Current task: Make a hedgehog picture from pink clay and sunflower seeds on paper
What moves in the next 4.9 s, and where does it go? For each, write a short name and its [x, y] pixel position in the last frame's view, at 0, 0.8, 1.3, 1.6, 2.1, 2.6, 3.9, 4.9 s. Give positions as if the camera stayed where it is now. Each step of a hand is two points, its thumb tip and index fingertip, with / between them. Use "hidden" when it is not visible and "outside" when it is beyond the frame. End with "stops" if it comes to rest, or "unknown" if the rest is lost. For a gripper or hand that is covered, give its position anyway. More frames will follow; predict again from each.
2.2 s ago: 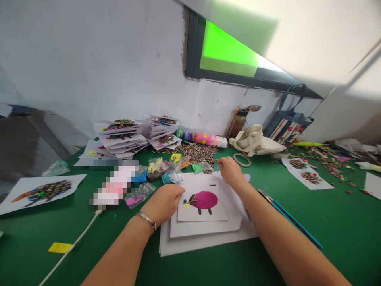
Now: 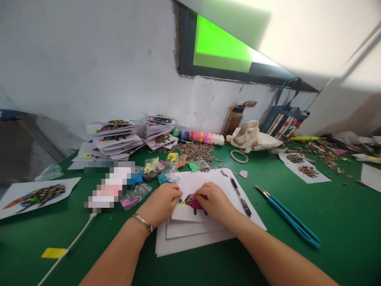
striped sunflower seed: hidden [205, 164] [196, 188] [193, 193] stops
striped sunflower seed: hidden hidden hidden hidden hidden hidden [203, 170] [194, 203]
right hand: [199, 195]/[198, 205] [212, 167]/[207, 166] [199, 190]/[194, 189] [199, 192]/[193, 195] [197, 191]/[192, 197] [197, 190]/[192, 197] [208, 170]/[206, 174] [201, 203]/[193, 206]

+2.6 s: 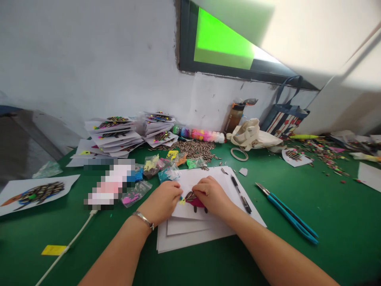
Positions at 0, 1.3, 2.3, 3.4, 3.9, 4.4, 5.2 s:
striped sunflower seed: hidden [204, 168] [195, 201] [195, 199] [194, 199] [193, 200] hidden
striped sunflower seed: [210, 181] [210, 181] [210, 181] [210, 181] [210, 181] [209, 181] [194, 203]
left hand: [181, 194]/[185, 200] [181, 194]/[183, 202] [182, 194]/[183, 202] [182, 196]/[184, 202] [181, 196]/[184, 201] [182, 204]/[184, 202] [185, 213]/[190, 195]
right hand: [197, 188]/[192, 194] [209, 168]/[206, 172] [201, 201]/[193, 203] [200, 197]/[199, 205] [200, 196]/[199, 203] [213, 181]/[208, 183] [199, 203]/[193, 205]

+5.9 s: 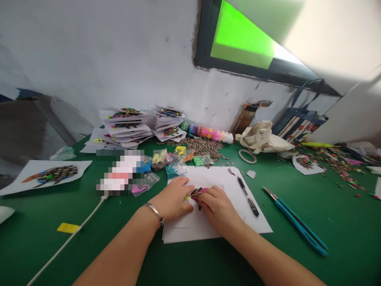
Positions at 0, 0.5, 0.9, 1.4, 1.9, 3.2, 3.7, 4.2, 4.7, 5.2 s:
striped sunflower seed: hidden hidden hidden hidden hidden hidden hidden [229, 162] [228, 164] [203, 184]
left hand: [192, 208]/[196, 194] [192, 208]/[196, 195] [194, 204]/[198, 193] [195, 199]/[197, 193] [195, 196]/[193, 201] [186, 193]/[190, 201] [186, 193]/[194, 195] [180, 191]/[187, 194] [183, 190]/[188, 194] [185, 188]/[188, 193]
right hand: [202, 199]/[197, 203] [204, 199]/[200, 200] [210, 193]/[207, 196] [211, 192]/[206, 195] [201, 190]/[195, 189] [231, 190]/[232, 199] [223, 185]/[218, 188] [240, 164]/[234, 165] [232, 169]/[226, 168] [209, 183]/[202, 183]

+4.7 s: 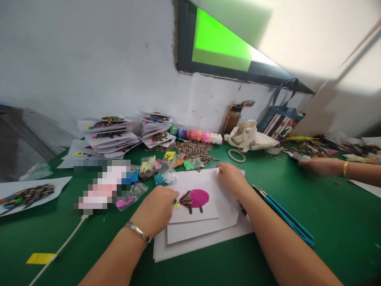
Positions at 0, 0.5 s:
striped sunflower seed: [218, 166] [193, 190]
right hand: [221, 171]/[216, 170] [199, 188]/[193, 189]

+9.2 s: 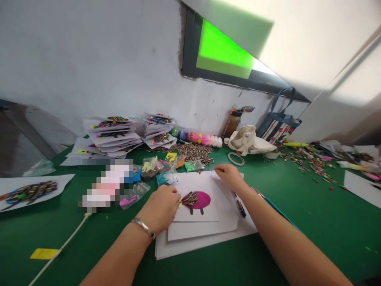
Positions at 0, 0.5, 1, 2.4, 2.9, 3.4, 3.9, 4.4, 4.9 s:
striped sunflower seed: hidden [210, 161] [201, 200] [196, 200] [196, 200] [194, 200] [194, 200] hidden hidden
right hand: [218, 170]/[213, 172] [212, 162]/[210, 164] [208, 198]/[199, 200] [201, 203]/[195, 204] [201, 203]/[200, 209] [204, 198]/[201, 203] [214, 189]/[210, 193] [224, 165]/[220, 168] [220, 167]/[216, 166]

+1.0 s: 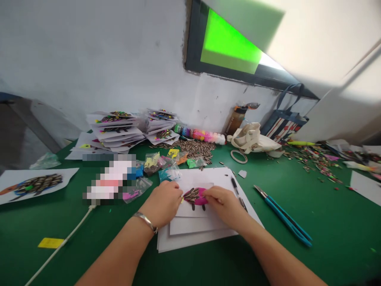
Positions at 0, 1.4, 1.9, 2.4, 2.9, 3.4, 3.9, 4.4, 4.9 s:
striped sunflower seed: hidden hidden hidden hidden [222, 164] [221, 162] [221, 158] [198, 203] [196, 202]
left hand: [183, 197]/[181, 203] [184, 196]/[181, 203] [184, 196]/[181, 203] [180, 195]/[182, 201] [171, 195]/[180, 198] [172, 193]/[180, 198] [180, 194]/[181, 201] stops
right hand: [210, 194]/[201, 196] [203, 199]/[197, 200] [202, 199]/[201, 205] [206, 194]/[203, 199] [216, 185]/[212, 189] [226, 162]/[222, 165] [223, 164]/[218, 163] [203, 203]/[196, 205] [199, 202]/[196, 208]

